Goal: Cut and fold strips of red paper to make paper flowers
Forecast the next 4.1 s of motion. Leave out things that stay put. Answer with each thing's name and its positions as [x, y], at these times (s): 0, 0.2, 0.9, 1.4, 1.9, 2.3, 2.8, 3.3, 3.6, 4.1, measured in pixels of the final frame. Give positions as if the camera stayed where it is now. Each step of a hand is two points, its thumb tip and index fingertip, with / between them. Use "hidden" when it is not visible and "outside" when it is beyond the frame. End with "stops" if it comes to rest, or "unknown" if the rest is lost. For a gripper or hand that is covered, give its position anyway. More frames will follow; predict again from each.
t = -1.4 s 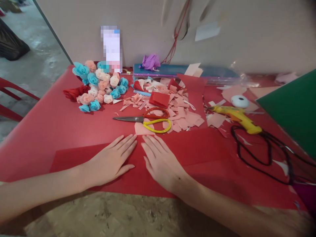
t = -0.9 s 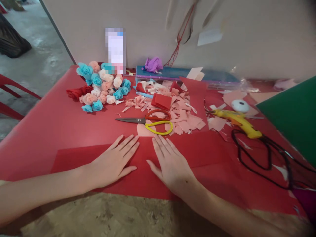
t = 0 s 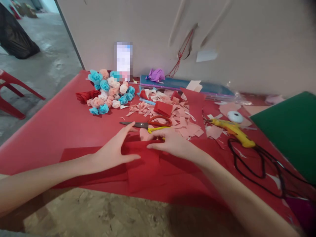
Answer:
folded red paper sheet: [143, 165] [137, 155] [139, 149] [147, 150] [148, 161] [148, 165] [144, 176] [142, 189] [142, 172] [135, 177]
left hand: [139, 154]/[137, 125] [139, 144]/[141, 141] [138, 140]/[139, 143] [135, 146]/[142, 150] [129, 151]/[133, 158] [129, 152]/[131, 162] [130, 157]/[132, 175] [131, 160]/[128, 178] [124, 153]/[127, 168] [139, 163]/[142, 175]
right hand: [146, 145]/[150, 146] [147, 140]/[148, 140] [146, 144]/[142, 140] [158, 147]/[152, 145] [164, 149]/[160, 159] [167, 152]/[161, 164] [160, 155]/[157, 175] [154, 163]/[154, 186] [161, 149]/[157, 153] [142, 157]/[144, 163]

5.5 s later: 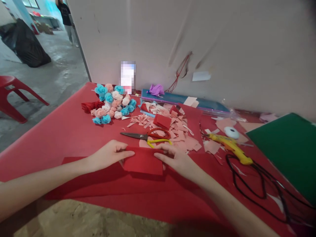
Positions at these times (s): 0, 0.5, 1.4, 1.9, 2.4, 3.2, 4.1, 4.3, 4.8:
folded red paper sheet: [143, 162] [139, 163] [125, 175] [124, 181] [121, 177] [135, 165] [134, 166] stops
large pink petal template: [145, 144] [145, 144] [145, 144] [145, 148] [146, 144] [132, 186] [132, 184] [132, 185] [139, 201]
left hand: [136, 152]/[124, 160] [133, 172]/[137, 154] [109, 176]/[128, 166] [110, 178]/[127, 169] [114, 162]/[122, 160] [129, 160]/[136, 166] [125, 166]/[130, 165] [125, 169]/[131, 163] [127, 173]/[131, 163]
right hand: [153, 153]/[150, 153] [146, 153]/[143, 148] [164, 143]/[161, 146] [150, 155]/[145, 151] [152, 146]/[145, 147] [141, 187]/[138, 189] [149, 196]/[141, 194] [148, 197]/[140, 195] [152, 203]/[150, 196]

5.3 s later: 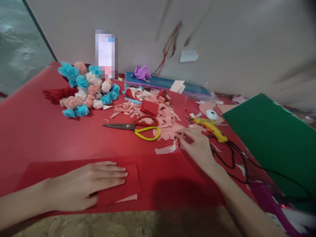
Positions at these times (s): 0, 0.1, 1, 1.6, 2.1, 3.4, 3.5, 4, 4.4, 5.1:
folded red paper sheet: [120, 184] [120, 185] [121, 185] [120, 172] [117, 165] [121, 156] stops
small pink paper petal: hidden hidden [167, 130] [162, 150] [130, 179] [126, 183] [125, 185] [124, 183] [123, 182] [124, 210]
left hand: [95, 187]/[127, 183] [94, 188]/[126, 184] [93, 187]/[127, 182] [108, 175]/[126, 164] [119, 177]/[131, 157] [129, 188]/[132, 174] [129, 189]/[133, 174] [127, 184]/[135, 173] [124, 183]/[136, 172] [120, 232]/[131, 209]
right hand: [179, 134]/[175, 135] [176, 135]/[172, 136] [170, 133]/[164, 134] [166, 146]/[165, 156] [135, 176]/[130, 187] [129, 185]/[126, 187] [128, 186]/[125, 188] [130, 188]/[132, 188] [128, 188]/[129, 187] [120, 225]/[122, 225]

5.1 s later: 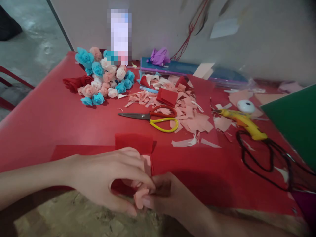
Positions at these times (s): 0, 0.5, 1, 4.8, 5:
small pink paper petal: [141, 197] [138, 199] [139, 171] hidden hidden
left hand: [138, 215]/[148, 197] [139, 214]/[142, 203] [140, 181]/[143, 181] unknown
right hand: [139, 210]/[140, 210] [133, 209]/[136, 213] [139, 180]/[143, 191] [206, 125]/[197, 122] [207, 125]/[203, 126]

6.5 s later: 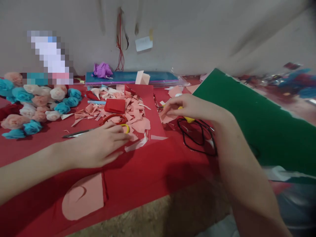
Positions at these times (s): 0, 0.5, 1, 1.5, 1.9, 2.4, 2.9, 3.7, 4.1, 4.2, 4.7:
round pink paper petal: [132, 138] [121, 147] stops
bunch of pink paper petals: [142, 125] [142, 125] [142, 125] [142, 125] [142, 125] [141, 126] [140, 126] [134, 158] [131, 167] stops
left hand: [124, 149]/[132, 146] [115, 176]/[114, 174] [105, 207]/[113, 200] [106, 208]/[112, 202] [127, 158]/[129, 157] [135, 148]/[142, 143] [120, 163]/[127, 156] [124, 162]/[126, 160] [123, 172]/[120, 173] [123, 170]/[122, 172] [122, 170]/[122, 169]

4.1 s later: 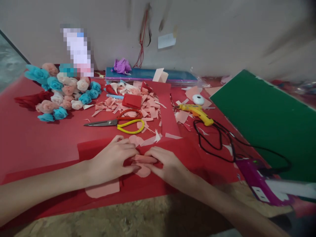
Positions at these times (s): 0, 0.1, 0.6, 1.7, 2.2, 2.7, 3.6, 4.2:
bunch of pink paper petals: [144, 161] [144, 164] [143, 162] [146, 161] [146, 161] [140, 168] [142, 175] [133, 165]
left hand: [139, 163]/[135, 164] [138, 161]/[138, 163] [137, 161]/[137, 161] [135, 157]/[139, 158] [135, 151]/[142, 154] [148, 198]/[161, 149] [147, 202]/[164, 151] [141, 169]/[150, 138]
right hand: [143, 163]/[144, 163] [146, 161]/[146, 164] [145, 164]/[143, 159] [150, 160]/[147, 162] [145, 162]/[146, 160] [143, 174]/[137, 175] [136, 186]/[131, 177] [124, 172]/[123, 169]

